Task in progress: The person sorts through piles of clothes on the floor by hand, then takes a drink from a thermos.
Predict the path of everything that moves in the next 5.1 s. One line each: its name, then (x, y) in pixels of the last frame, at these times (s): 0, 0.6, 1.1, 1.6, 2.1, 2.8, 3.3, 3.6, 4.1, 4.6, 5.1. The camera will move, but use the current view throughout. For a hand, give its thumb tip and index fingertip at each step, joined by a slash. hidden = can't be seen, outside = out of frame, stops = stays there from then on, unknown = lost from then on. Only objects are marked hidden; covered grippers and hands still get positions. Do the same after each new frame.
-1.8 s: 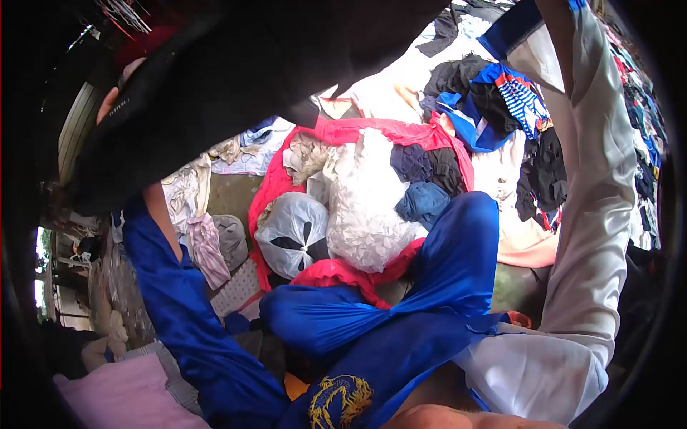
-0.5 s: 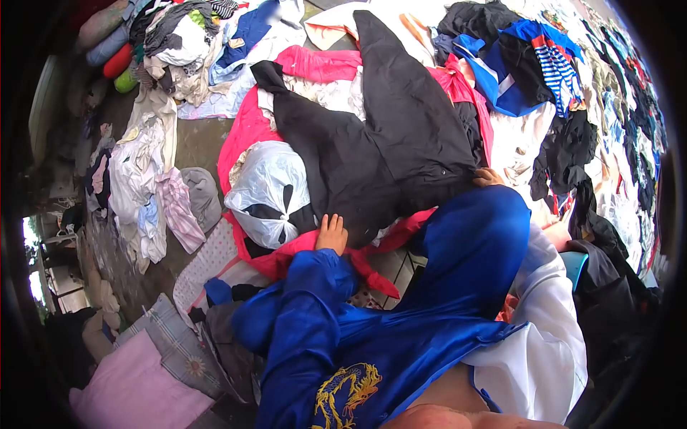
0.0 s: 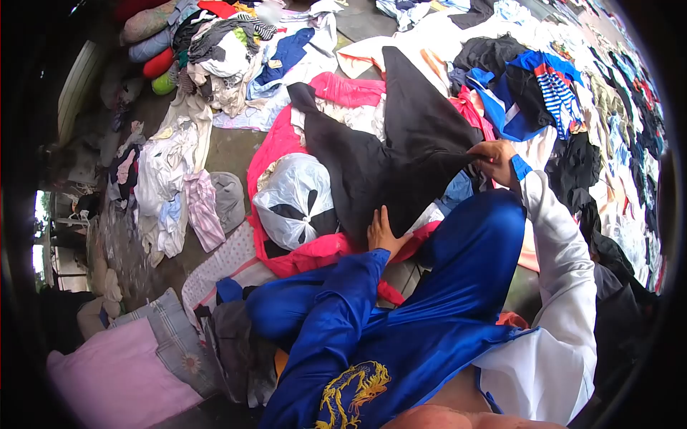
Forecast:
black trousers: (395, 166) (403, 191) (359, 208) (350, 201) (387, 193) (391, 179) hidden hidden (622, 318) hidden hidden
navy blue shorts: (447, 143) (447, 143) (447, 143) (447, 143) (447, 143) (447, 143) (447, 143) (447, 143) (447, 143) (447, 143) (429, 130)
left hand: (407, 232)/(383, 205) (355, 212)/(352, 210) (283, 194)/(319, 187) (259, 181)/(299, 170) (356, 252)/(359, 235) (357, 229)/(355, 211) (386, 232)/(391, 214) (386, 243)/(392, 224) (371, 251)/(373, 232) (375, 244)/(374, 223) (368, 226)/(368, 206)
right hand: (477, 166)/(472, 156) (481, 226)/(475, 214) (466, 173)/(464, 159) (453, 159)/(452, 142) (445, 235)/(436, 225) (461, 153)/(453, 141) unknown

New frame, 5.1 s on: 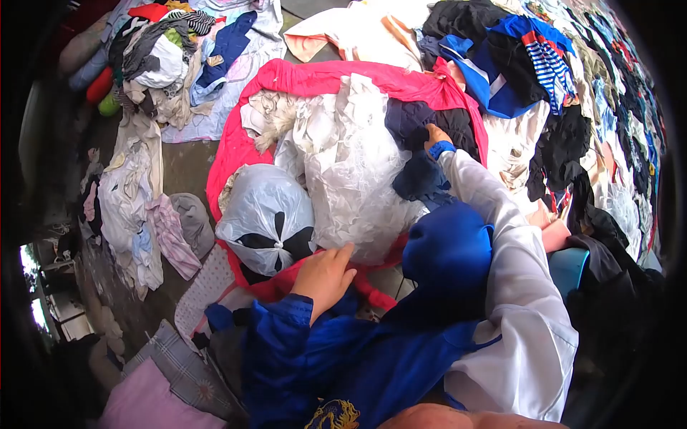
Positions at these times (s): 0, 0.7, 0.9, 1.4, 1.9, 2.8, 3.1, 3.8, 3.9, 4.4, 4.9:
navy blue shorts: (408, 122) (374, 58) (242, 133) (322, 207) (341, 167) (428, 70) (572, 59) stops
black elastic-waist trousers: (456, 129) (456, 129) (456, 129) (456, 129) (456, 129) (456, 129) (456, 129) (431, 119) (417, 124) (358, 219) (319, 206)
left hand: (352, 272)/(348, 246) (326, 243)/(306, 210) (250, 256)/(173, 243) (221, 242)/(227, 225) (233, 225)/(227, 229) (252, 220)/(232, 197) (275, 223)/(263, 205) (293, 217)/(284, 199) (311, 220)/(290, 188) (320, 292)/(317, 236) (241, 235)/(259, 197)

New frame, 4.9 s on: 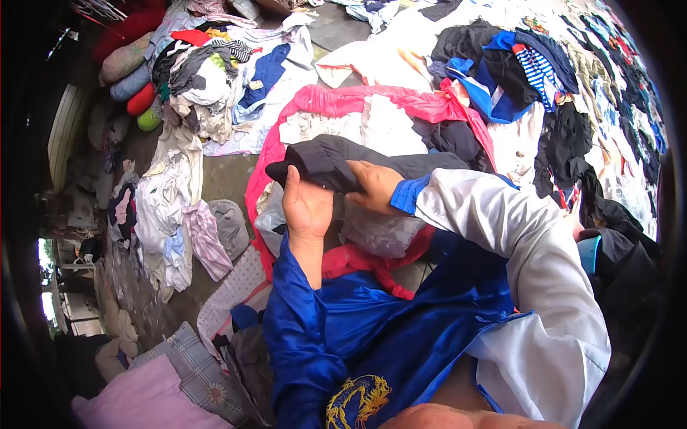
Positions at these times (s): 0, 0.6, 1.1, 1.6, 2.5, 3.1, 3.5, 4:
black elastic-waist trousers: (349, 166) (377, 160) (334, 169) (175, 212) (319, 188) (337, 204) (354, 210) (386, 219)
left hand: (297, 166)/(310, 147) (295, 176)/(299, 167) unknown
right hand: (350, 200)/(350, 163) (396, 47)/(384, 64) unknown

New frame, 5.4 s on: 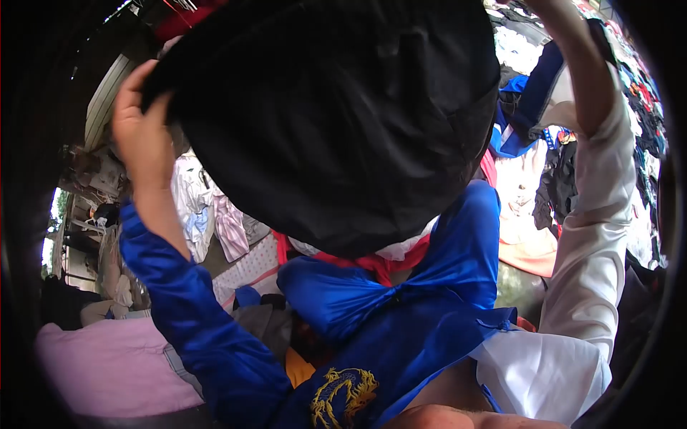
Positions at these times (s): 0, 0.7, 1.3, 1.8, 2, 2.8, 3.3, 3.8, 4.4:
black elastic-waist trousers: (338, 118) (342, 36) (386, 191) (376, 179) (372, 173) (377, 161) (320, 141) (341, 187) (343, 179)
left hand: (178, 94)/(173, 67) (212, 76)/(218, 60) (339, 248)/(338, 248) (333, 225)/(332, 222) (337, 226)/(340, 218) (339, 226)/(342, 212) (199, 262)/(209, 241) (182, 331)/(202, 340) (183, 341)/(208, 345)
right hand: (468, 21)/(455, 18) outside (451, 211)/(452, 209) (433, 181)/(429, 179) (422, 177)/(417, 176) (420, 182)/(415, 180) (466, 117)/(437, 99) (517, 145)/(487, 151) (489, 104)/(468, 146)

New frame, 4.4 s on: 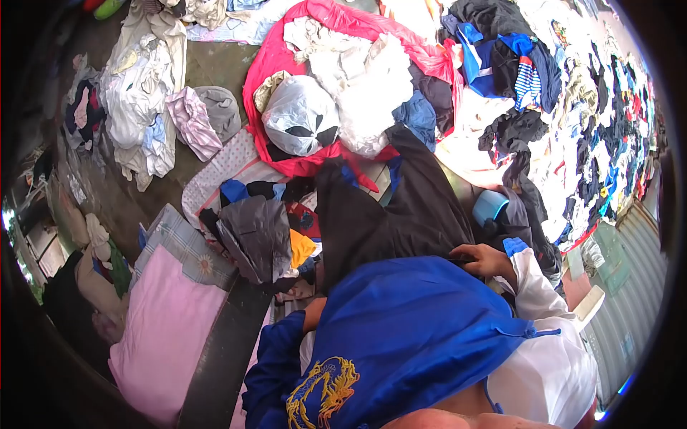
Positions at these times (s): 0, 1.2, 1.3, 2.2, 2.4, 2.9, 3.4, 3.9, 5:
black elastic-waist trousers: (392, 214) (381, 220) (381, 218) (327, 229) (178, 243) hidden (365, 163) (403, 214) (386, 227)
left hand: (341, 315)/(343, 306) (343, 302)/(343, 291) (343, 303)/(343, 292) (208, 267)/(208, 250) (85, 292)/(74, 269) unknown
right hand: (467, 268)/(456, 255) (463, 269)/(451, 241) (465, 269)/(452, 244) (427, 82)/(421, 81) unknown

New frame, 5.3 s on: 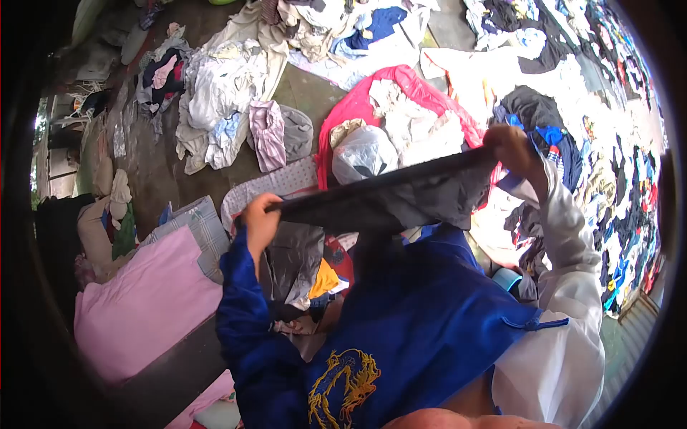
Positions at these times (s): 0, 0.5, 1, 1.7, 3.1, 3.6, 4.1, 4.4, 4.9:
black elastic-waist trousers: (397, 198) (193, 142) (98, 204) (125, 195) (79, 196) (80, 184) (77, 162) (74, 160) (71, 157)
left hand: (276, 213)/(280, 204) (115, 205)/(113, 196) (76, 263)/(72, 254) (101, 251)/(99, 248) (79, 204)/(80, 203) (80, 196)/(79, 193) (70, 182)/(70, 179) (69, 177)/(68, 176) (68, 172)/(69, 173)
right hand: (498, 153)/(490, 146) outside (77, 26)/(82, 18) (113, 69)/(114, 65) (77, 129)/(76, 130) (81, 130)/(81, 130) (72, 128)/(72, 128) (68, 131)/(68, 132) (66, 135)/(66, 135)

